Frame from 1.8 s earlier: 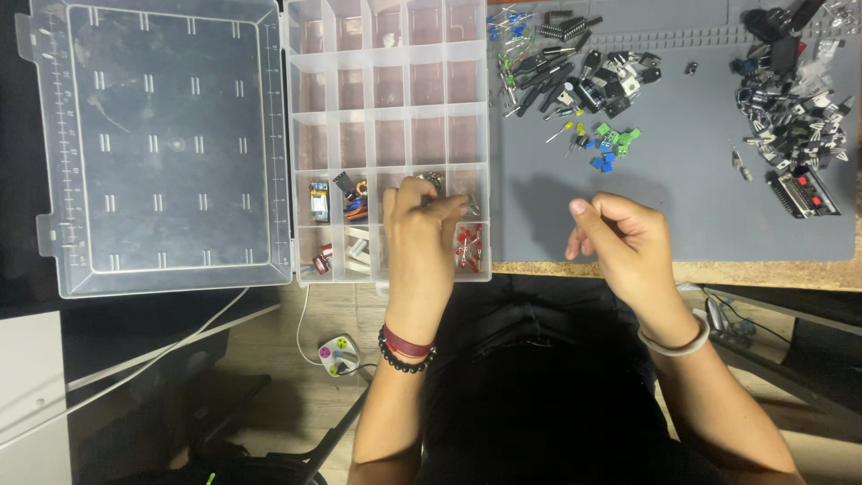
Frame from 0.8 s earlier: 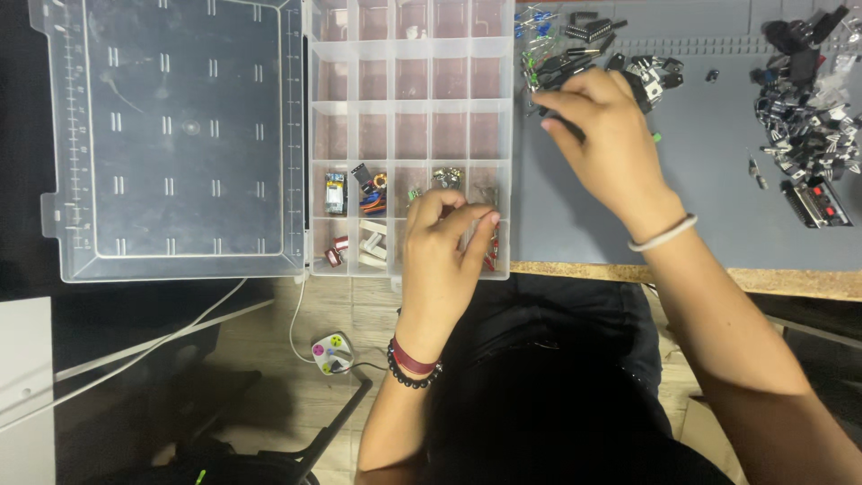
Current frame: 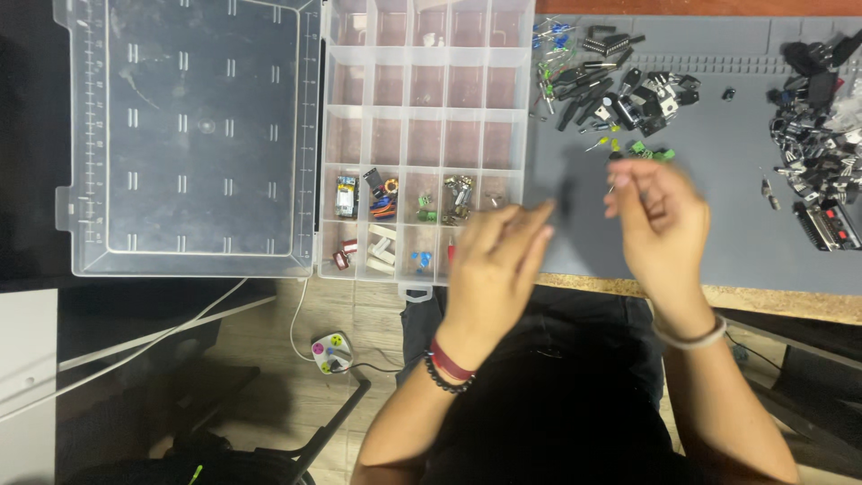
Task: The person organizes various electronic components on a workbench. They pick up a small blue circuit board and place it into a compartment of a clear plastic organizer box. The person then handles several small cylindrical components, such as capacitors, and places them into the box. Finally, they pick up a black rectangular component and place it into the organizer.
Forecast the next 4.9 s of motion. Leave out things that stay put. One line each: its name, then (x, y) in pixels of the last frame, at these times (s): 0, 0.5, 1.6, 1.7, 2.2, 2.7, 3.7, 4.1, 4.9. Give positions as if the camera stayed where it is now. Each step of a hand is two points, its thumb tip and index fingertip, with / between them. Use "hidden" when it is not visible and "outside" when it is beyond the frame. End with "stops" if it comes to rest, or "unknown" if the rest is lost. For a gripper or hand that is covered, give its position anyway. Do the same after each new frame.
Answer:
small diode with wire leads: (612, 186) (576, 224) (595, 218) (599, 220) (599, 227) (596, 234) (601, 229) (594, 228) (588, 228)
left hand: (545, 232)/(548, 204) (579, 236)/(576, 220) (599, 245)/(601, 212) (596, 241)/(603, 214) (596, 235)/(601, 222) (595, 236)/(597, 230) (595, 231)/(599, 223) (590, 228)/(592, 223) (576, 226)/(584, 222)
right hand: (624, 176)/(611, 169) (583, 220)/(575, 212) (595, 224)/(577, 236) (596, 226)/(579, 239) (600, 232)/(587, 229) (601, 234)/(591, 230) (607, 225)/(594, 240) (602, 225)/(592, 240) (595, 227)/(586, 220)

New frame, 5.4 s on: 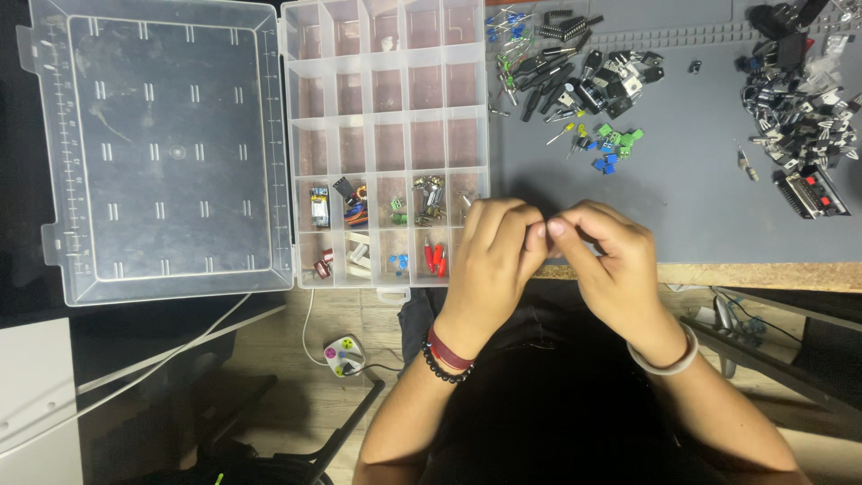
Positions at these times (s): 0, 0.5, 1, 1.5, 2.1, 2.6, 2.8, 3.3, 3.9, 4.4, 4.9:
small diode with wire leads: (547, 222) (545, 223) (525, 223) (530, 235) (533, 219) (520, 231) (537, 217) (467, 194) (465, 182) stops
left hand: (539, 222)/(539, 222) (539, 219)/(535, 231) (514, 211)/(518, 219) (529, 214)/(516, 275) (528, 221)/(531, 228) (514, 215)/(518, 259) (529, 229)/(529, 215) (466, 202)/(458, 195) (475, 204)/(467, 204) (464, 207)/(463, 203) (475, 210)/(474, 206)
right hand: (553, 217)/(544, 237) (542, 227)/(543, 222) (535, 230)/(545, 201) (526, 237)/(525, 234) (542, 216)/(539, 224) (525, 232)/(521, 240) (541, 215)/(538, 250) (541, 217)/(533, 256) (502, 131)/(491, 107) (496, 118)/(494, 104) (496, 114)/(503, 114)

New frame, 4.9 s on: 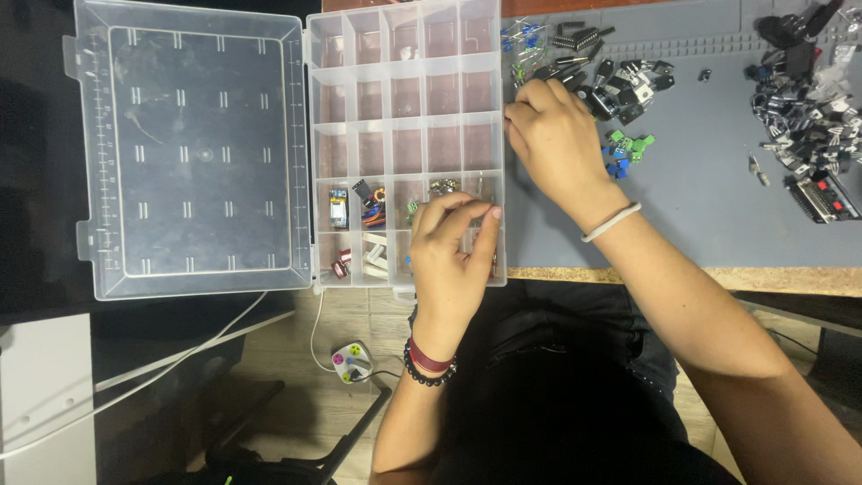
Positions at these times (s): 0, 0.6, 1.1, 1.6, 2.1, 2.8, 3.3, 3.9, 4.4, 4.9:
small diode with wire leads: hidden (513, 109) (544, 124) (577, 210) (560, 205) (560, 219) (552, 218) (573, 239) (573, 218) (572, 208)
left hand: (493, 211)/(491, 208) (487, 216)/(485, 212) (507, 208)/(507, 192) (574, 222)/(581, 202) (545, 208)/(549, 208) (560, 227)/(559, 216) (548, 226)/(559, 208) (568, 239)/(568, 223) (550, 220)/(573, 220) (570, 229)/(574, 201)
right hand: (511, 121)/(518, 121) (519, 114)/(520, 102) (553, 130)/(553, 129) (583, 204)/(572, 219) (569, 218)/(590, 181) (560, 217)/(557, 210) (557, 216)/(554, 205) (556, 230)/(570, 214) (576, 212)/(569, 213) (576, 208)/(560, 219)

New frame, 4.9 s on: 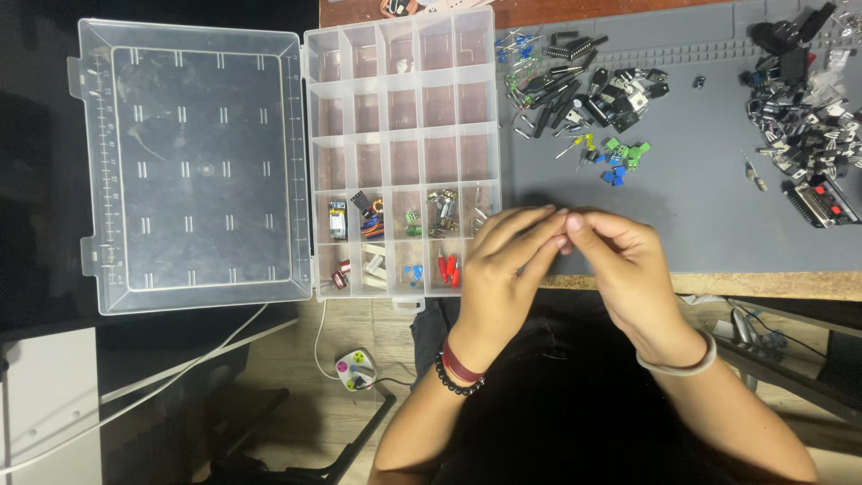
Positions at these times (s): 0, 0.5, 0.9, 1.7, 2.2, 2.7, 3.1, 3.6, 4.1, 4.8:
small diode with wire leads: (566, 217) (564, 220) (563, 228) (545, 242) (561, 231) (485, 205) stops
small black cylindrical capacitor: (591, 156) (591, 156) (591, 156) (591, 156) (591, 156) (591, 156) (591, 156) (592, 157) (557, 228) (548, 235)
left hand: (563, 238)/(566, 211) (562, 239)/(569, 217) (554, 236)/(560, 227) (541, 229)/(536, 263) (557, 238)/(557, 226) (493, 210)/(475, 206) (499, 211)/(488, 213) (497, 216)/(493, 219) (564, 239)/(557, 220) (546, 237)/(546, 229)
right hand: (570, 216)/(554, 227) (566, 223)/(550, 228) (561, 233)/(553, 243) (549, 243)/(547, 241) (566, 222)/(566, 284) (571, 212)/(578, 261) (595, 179)/(608, 174) (588, 162)/(598, 152) (554, 234)/(559, 224) (547, 232)/(553, 224)

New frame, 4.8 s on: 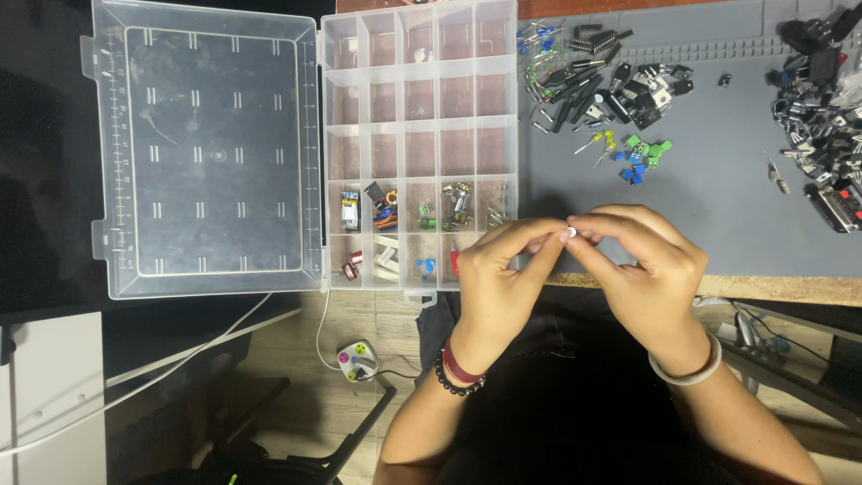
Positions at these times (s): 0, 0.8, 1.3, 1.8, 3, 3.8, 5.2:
small black cylindrical capacitor: (571, 232) (589, 244) (582, 237) (582, 241) (539, 235) (338, 147) (359, 154)
black rectangular component: (617, 108) (617, 108) (617, 108) (617, 108) (617, 108) (617, 108) (636, 107)
left hand: (565, 233)/(566, 226) (570, 261)/(577, 250) (571, 248)/(563, 222) (580, 250)/(580, 229) (547, 248)/(536, 221) (336, 152)/(341, 136) (543, 216)/(555, 179)
right hand: (566, 228)/(573, 221) (579, 237)/(590, 233) (590, 231)/(573, 225) (593, 219)/(560, 232) (554, 221)/(549, 233) (646, 208)/(642, 203) (636, 119)/(638, 88)

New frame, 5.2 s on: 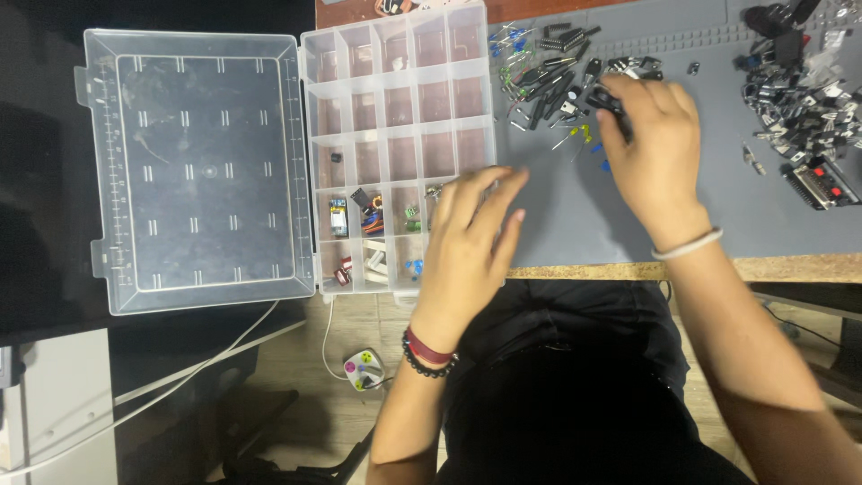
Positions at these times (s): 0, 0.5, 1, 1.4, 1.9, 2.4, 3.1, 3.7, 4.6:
black rectangular component: (605, 100) (562, 199) (562, 202) (554, 215) (557, 209) (559, 206) (564, 221) (551, 211) (545, 212)
left hand: (515, 210)/(524, 173) (573, 222)/(571, 163) (559, 223)/(555, 195) (549, 215)/(541, 200) (535, 214)/(537, 208) (541, 216)/(533, 206) (544, 218)/(543, 216) (520, 209)/(526, 215) (519, 207)/(523, 207)
right hand: (607, 111)/(605, 81) (569, 204)/(570, 172) (575, 201)/(565, 183) (565, 204)/(552, 218) (549, 222)/(571, 209) (557, 218)/(576, 207) (578, 196)/(571, 235) (559, 224)/(562, 188) (555, 215)/(543, 214)

